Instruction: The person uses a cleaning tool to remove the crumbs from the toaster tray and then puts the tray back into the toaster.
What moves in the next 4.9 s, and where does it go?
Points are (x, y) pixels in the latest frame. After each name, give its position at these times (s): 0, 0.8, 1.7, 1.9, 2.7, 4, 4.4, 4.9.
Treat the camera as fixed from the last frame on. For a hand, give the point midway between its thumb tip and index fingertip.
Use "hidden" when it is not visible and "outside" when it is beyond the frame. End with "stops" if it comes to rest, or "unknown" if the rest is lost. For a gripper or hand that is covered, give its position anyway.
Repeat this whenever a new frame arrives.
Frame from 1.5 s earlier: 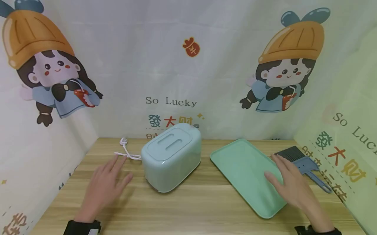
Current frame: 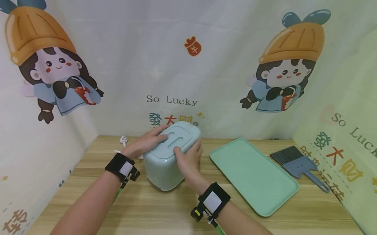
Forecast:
light blue toaster: (171, 156) (178, 156) (184, 155) stops
left hand: (166, 129) (166, 130) (170, 132) (169, 132) (182, 135) (186, 141) stops
right hand: (185, 140) (189, 134) (190, 131) (190, 131) (206, 163) (186, 179) stops

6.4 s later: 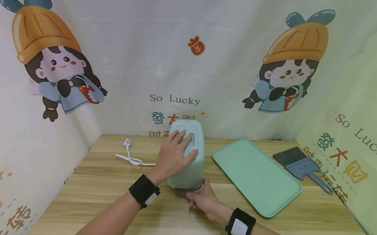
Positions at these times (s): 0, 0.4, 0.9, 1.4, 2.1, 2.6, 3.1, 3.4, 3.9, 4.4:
metal crumb tray: (184, 192) (185, 194) (185, 198) (185, 198) (184, 202) (184, 206) (184, 208) (184, 210) stops
right hand: (188, 179) (188, 188) (185, 193) (187, 192) (185, 198) (185, 205) (185, 210) (185, 213) (186, 215) (185, 219)

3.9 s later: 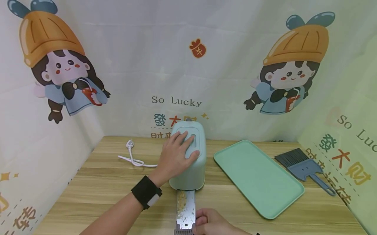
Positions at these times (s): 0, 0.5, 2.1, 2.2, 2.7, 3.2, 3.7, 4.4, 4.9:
metal crumb tray: (186, 213) (185, 214) (209, 212) (213, 210) (227, 185) (229, 169) (229, 169) (224, 174) (227, 175)
left hand: (190, 142) (190, 142) (190, 142) (190, 142) (190, 142) (201, 178) (207, 180) stops
right hand: (187, 216) (187, 220) (211, 222) (213, 219) (224, 193) (226, 177) (223, 176) (219, 181) (221, 183)

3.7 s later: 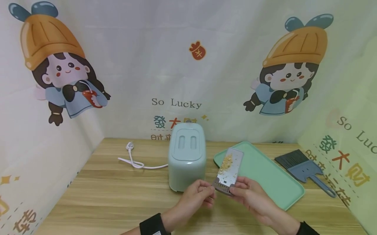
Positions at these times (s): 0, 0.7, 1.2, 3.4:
metal crumb tray: (229, 170) (224, 175) (227, 177) (227, 178)

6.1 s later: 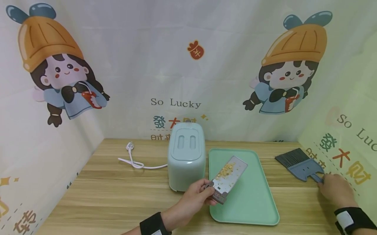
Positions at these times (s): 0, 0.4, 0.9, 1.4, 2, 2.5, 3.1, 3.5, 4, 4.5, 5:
metal crumb tray: (227, 179) (227, 179) (228, 179) (229, 181) (225, 191) (219, 201) (218, 203) (223, 197) (220, 200) (223, 201) (225, 197)
blue hand brush: (305, 169) (305, 165) (305, 158) (296, 149) (257, 162) (241, 173) (241, 175) (247, 174) (240, 176) (241, 172) (247, 174)

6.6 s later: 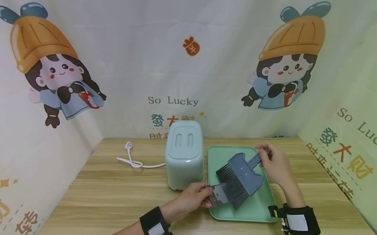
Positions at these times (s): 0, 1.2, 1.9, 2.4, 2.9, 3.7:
metal crumb tray: (223, 195) (227, 192) (225, 188) stops
blue hand brush: (244, 175) (258, 169) (260, 163) (263, 156) (262, 154) (259, 154)
right hand: (249, 146) (266, 144) (272, 143) (275, 140) (276, 138) (271, 137)

